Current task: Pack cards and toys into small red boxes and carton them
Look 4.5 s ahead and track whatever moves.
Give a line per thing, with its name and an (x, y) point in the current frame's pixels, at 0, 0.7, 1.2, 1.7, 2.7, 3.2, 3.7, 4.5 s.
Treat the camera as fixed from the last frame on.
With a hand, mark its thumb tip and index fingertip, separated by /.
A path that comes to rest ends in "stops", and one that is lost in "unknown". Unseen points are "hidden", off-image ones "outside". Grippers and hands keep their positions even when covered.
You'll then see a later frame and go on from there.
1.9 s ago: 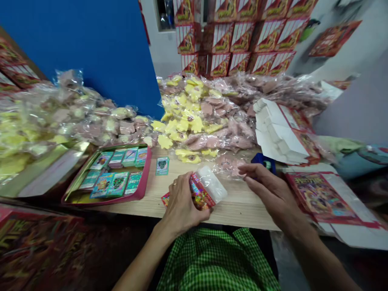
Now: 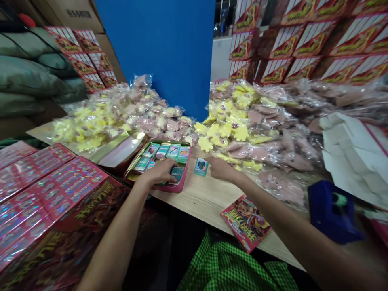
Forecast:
small red printed box: (246, 222) (246, 222) (246, 222) (246, 222) (246, 222) (265, 214) (281, 206) (263, 208)
small stack of teal cards: hidden (172, 171) (201, 193) (195, 200) (196, 194) stops
bunch of colorful trading cards: hidden hidden hidden hidden (246, 185) (292, 185) (303, 195) (266, 194)
left hand: (175, 181)/(178, 167) (170, 169)/(172, 161) (201, 202)/(206, 186) (192, 216)/(202, 205) (196, 200)/(200, 198) (276, 218)/(255, 181) (286, 219)/(264, 179) (259, 202)/(247, 192)
right hand: (212, 169)/(202, 163) (203, 174)/(200, 170) (222, 191)/(216, 191) (204, 186)/(207, 182) (256, 189)/(264, 201) (308, 186)/(304, 188) (323, 205)/(308, 188) (295, 207)/(284, 201)

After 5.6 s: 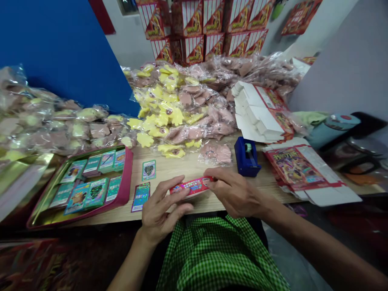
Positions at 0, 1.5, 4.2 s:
small red printed box: (192, 188) (218, 177) hidden
small red printed box: (297, 167) (297, 167) (295, 175)
left hand: (187, 199)/(192, 190) (213, 189)/(221, 184) (228, 195)/(227, 192)
right hand: (218, 189)/(209, 194) (239, 193)/(226, 183) (294, 187)/(292, 170)

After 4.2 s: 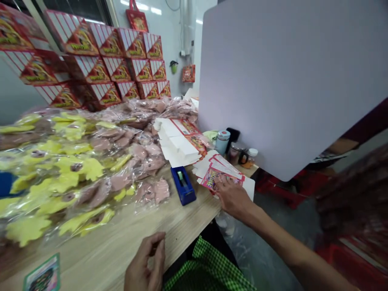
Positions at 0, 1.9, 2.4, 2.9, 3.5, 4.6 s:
small red printed box: (218, 181) outside outside (143, 276) outside outside
left hand: (168, 243)/(169, 236) outside/(111, 282) outside/(118, 258) (118, 272)/(128, 253) outside/(112, 285) outside
right hand: (219, 193)/(214, 179) (132, 266)/(111, 248) (143, 243)/(135, 227) (140, 231)/(139, 222) (144, 261)/(147, 264) outside

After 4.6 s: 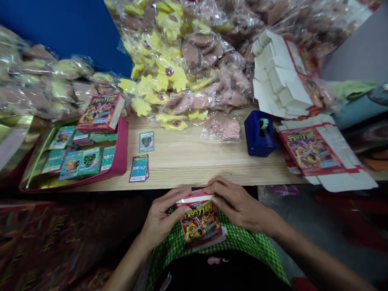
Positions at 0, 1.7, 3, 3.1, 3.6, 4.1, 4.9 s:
small red printed box: (201, 220) hidden (199, 150) (198, 150) (196, 148) (187, 148) (196, 158)
pink toy in clear bag: (222, 127) (222, 127) (222, 127) (222, 127) (222, 127) (222, 127) (239, 127)
right hand: (213, 198)/(208, 200) (276, 144)/(273, 142) (214, 167)/(203, 143) (202, 163)/(196, 127) (195, 157)/(203, 123) (213, 154)/(213, 131) (253, 124)/(242, 128)

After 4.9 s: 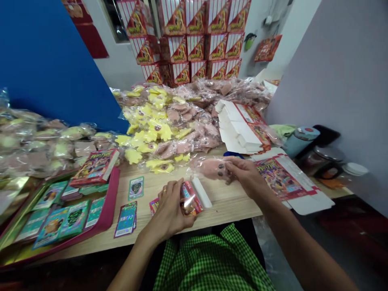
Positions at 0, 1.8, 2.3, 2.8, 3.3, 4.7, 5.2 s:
small red printed box: (182, 200) (169, 185) (179, 184) (190, 201) (185, 203) (196, 208) (196, 208)
bunch of colorful trading cards: hidden hidden hidden hidden hidden (130, 190) (171, 169)
left hand: (192, 214)/(187, 183) (164, 168)/(165, 171) (164, 165)/(162, 168) (171, 179)/(165, 174) (171, 182)/(157, 166) (102, 213)/(104, 212) (172, 178)/(159, 174)
right hand: (221, 165)/(216, 168) (181, 198)/(173, 183) (191, 187)/(186, 174) (201, 202)/(198, 200) (189, 181)/(189, 161) (156, 179)/(151, 181) (182, 167)/(179, 169)

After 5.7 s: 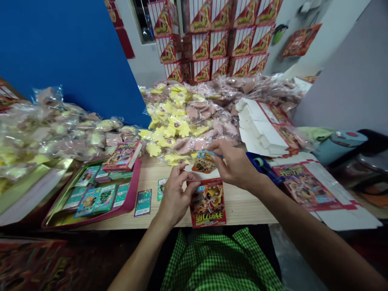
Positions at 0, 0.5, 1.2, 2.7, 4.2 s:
small red printed box: (207, 200) (202, 193) (205, 195) (204, 191) (203, 192)
left hand: (196, 181)/(196, 184) (194, 186)/(197, 188) (188, 190)/(190, 182) (194, 199)/(199, 188) (197, 197)/(196, 194)
right hand: (214, 157)/(206, 154) (214, 186)/(208, 184) (223, 186)/(214, 186) (267, 184)/(270, 164) (204, 195)/(208, 167)

